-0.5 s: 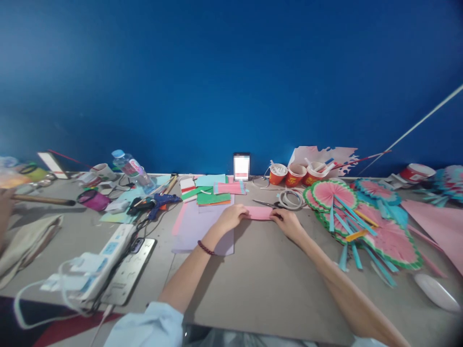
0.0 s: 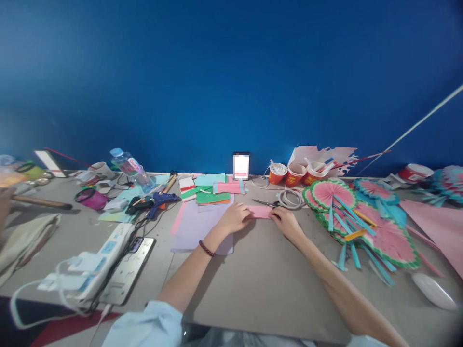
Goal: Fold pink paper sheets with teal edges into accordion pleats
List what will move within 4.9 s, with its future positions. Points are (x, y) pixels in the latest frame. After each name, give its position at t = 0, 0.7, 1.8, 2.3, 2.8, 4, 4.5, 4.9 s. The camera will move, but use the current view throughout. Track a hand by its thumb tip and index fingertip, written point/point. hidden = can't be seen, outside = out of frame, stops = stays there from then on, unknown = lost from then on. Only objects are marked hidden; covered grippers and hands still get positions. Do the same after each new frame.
pink paper sheet with teal edges: (260, 212) (261, 212) (257, 224) (257, 225) (255, 227) (255, 230) (264, 208) (268, 205)
left hand: (252, 218)/(252, 216) (252, 215)/(252, 217) (262, 207)/(263, 205) (262, 208)/(262, 207) (261, 207)/(262, 209) (264, 212)/(265, 214) (256, 211)/(256, 199) (254, 210)/(252, 192)
right hand: (271, 214)/(268, 217) (271, 217)/(267, 217) (263, 201)/(263, 193) (264, 200)/(262, 193) (263, 207)/(260, 194) (263, 209)/(262, 206) (278, 197)/(280, 193) (288, 190)/(289, 187)

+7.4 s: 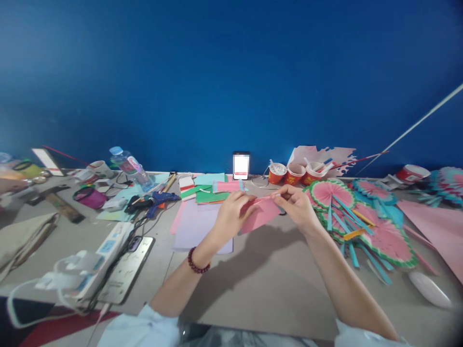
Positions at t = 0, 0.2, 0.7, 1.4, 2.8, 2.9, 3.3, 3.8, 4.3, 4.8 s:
pink paper sheet with teal edges: (261, 212) (260, 214) (260, 212) (259, 210) (259, 215) (259, 218) (261, 227) (263, 221) (264, 222) (256, 221)
left hand: (258, 206)/(257, 201) (257, 204)/(256, 204) (258, 205)/(254, 206) (258, 208)/(257, 211) (255, 209)/(254, 214) (257, 210)/(255, 215) (260, 219)/(256, 223) (252, 214)/(253, 203) (253, 210)/(251, 207) (243, 200)/(245, 197)
right hand: (272, 195)/(275, 198) (272, 195)/(274, 198) (271, 197)/(273, 197) (265, 208)/(263, 204) (267, 208)/(265, 210) (265, 212)/(264, 212) (262, 217)/(266, 223) (267, 212)/(269, 217) (267, 209)/(269, 215) (266, 214)/(259, 211)

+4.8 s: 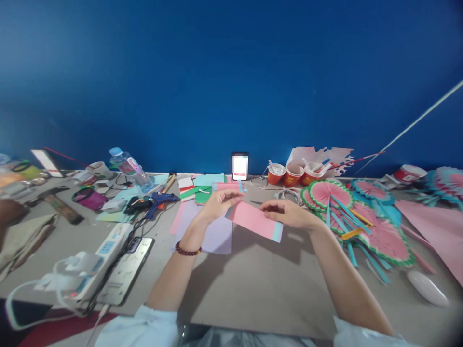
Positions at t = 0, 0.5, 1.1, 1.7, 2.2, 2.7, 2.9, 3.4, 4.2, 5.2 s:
pink paper sheet with teal edges: (255, 221) (250, 214) (244, 197) (255, 205) (254, 202) (256, 201) (256, 204) (255, 207) stops
left hand: (242, 200)/(244, 197) (236, 194)/(238, 193) (263, 213)/(259, 206) (248, 201)/(251, 198) (239, 203)/(246, 196) (245, 204)/(250, 202) (245, 206)/(249, 207) (247, 214)/(249, 214) (244, 210)/(245, 211) (244, 211)/(245, 211)
right hand: (265, 214)/(258, 211) (265, 210)/(258, 203) (261, 204)/(257, 198) (265, 201)/(259, 195) (269, 204)/(265, 204) (268, 200)/(264, 203) (264, 204)/(261, 207) (263, 212)/(262, 213) (264, 209)/(260, 211) (266, 209)/(260, 207)

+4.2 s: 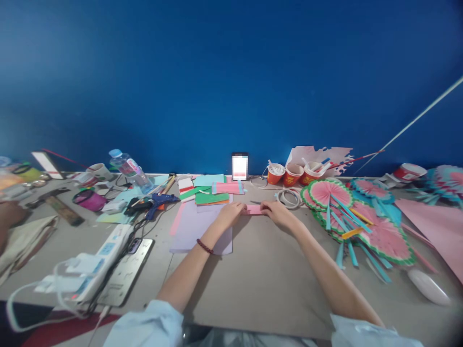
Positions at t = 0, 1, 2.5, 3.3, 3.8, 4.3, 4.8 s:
pink paper sheet with teal edges: (254, 209) (256, 209) (252, 218) (253, 225) (254, 223) stops
left hand: (244, 211)/(245, 211) (243, 212)/(244, 211) (256, 206)/(257, 211) (261, 207)/(264, 209) (262, 208)/(263, 209) (259, 208)/(261, 210) (260, 210)/(260, 212)
right hand: (264, 210)/(260, 212) (266, 209)/(259, 208) (264, 207)/(258, 191) (262, 205)/(259, 195) (263, 204)/(260, 194) (261, 207)/(259, 197) (262, 208)/(257, 202)

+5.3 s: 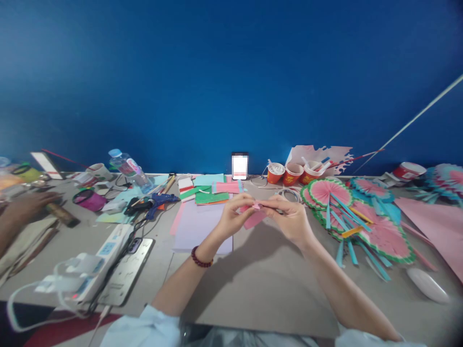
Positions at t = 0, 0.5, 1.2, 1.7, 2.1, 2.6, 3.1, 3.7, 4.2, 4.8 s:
pink paper sheet with teal edges: (255, 216) (253, 221) (255, 223) (256, 219) (256, 223) (252, 225) (263, 220) (263, 221) (266, 215) (267, 214)
left hand: (258, 207)/(260, 208) (259, 213)/(261, 213) (261, 213)/(262, 214) (262, 212)/(262, 209) (263, 211)/(262, 213) (261, 209)/(258, 214) (265, 218)/(264, 211) (266, 216)/(261, 219) (264, 216)/(265, 209) (264, 216)/(262, 218)
right hand: (262, 208)/(256, 201) (256, 219)/(255, 211) (261, 211)/(261, 210) (269, 198)/(269, 198) (270, 198)/(270, 199) (262, 207)/(259, 198) (271, 199)/(274, 202) (271, 199)/(275, 199) (276, 193)/(277, 196) (277, 192)/(278, 197)

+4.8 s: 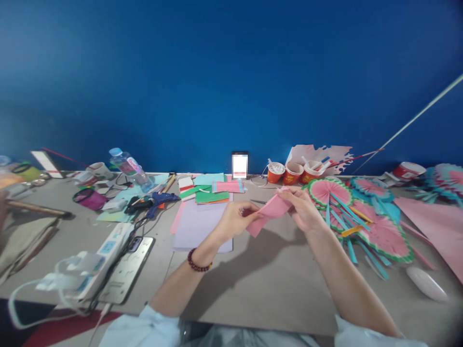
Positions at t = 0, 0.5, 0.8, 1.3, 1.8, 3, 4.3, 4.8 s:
pink paper sheet with teal edges: (268, 212) (266, 212) (270, 205) (271, 205) (268, 210) (277, 213) (255, 190) (255, 196)
left hand: (264, 214)/(262, 216) (261, 214)/(263, 213) (261, 213)/(263, 204) (260, 212)/(263, 209) (263, 216)/(267, 208) (260, 223)/(258, 223) (248, 198)/(251, 195) (238, 202)/(244, 202)

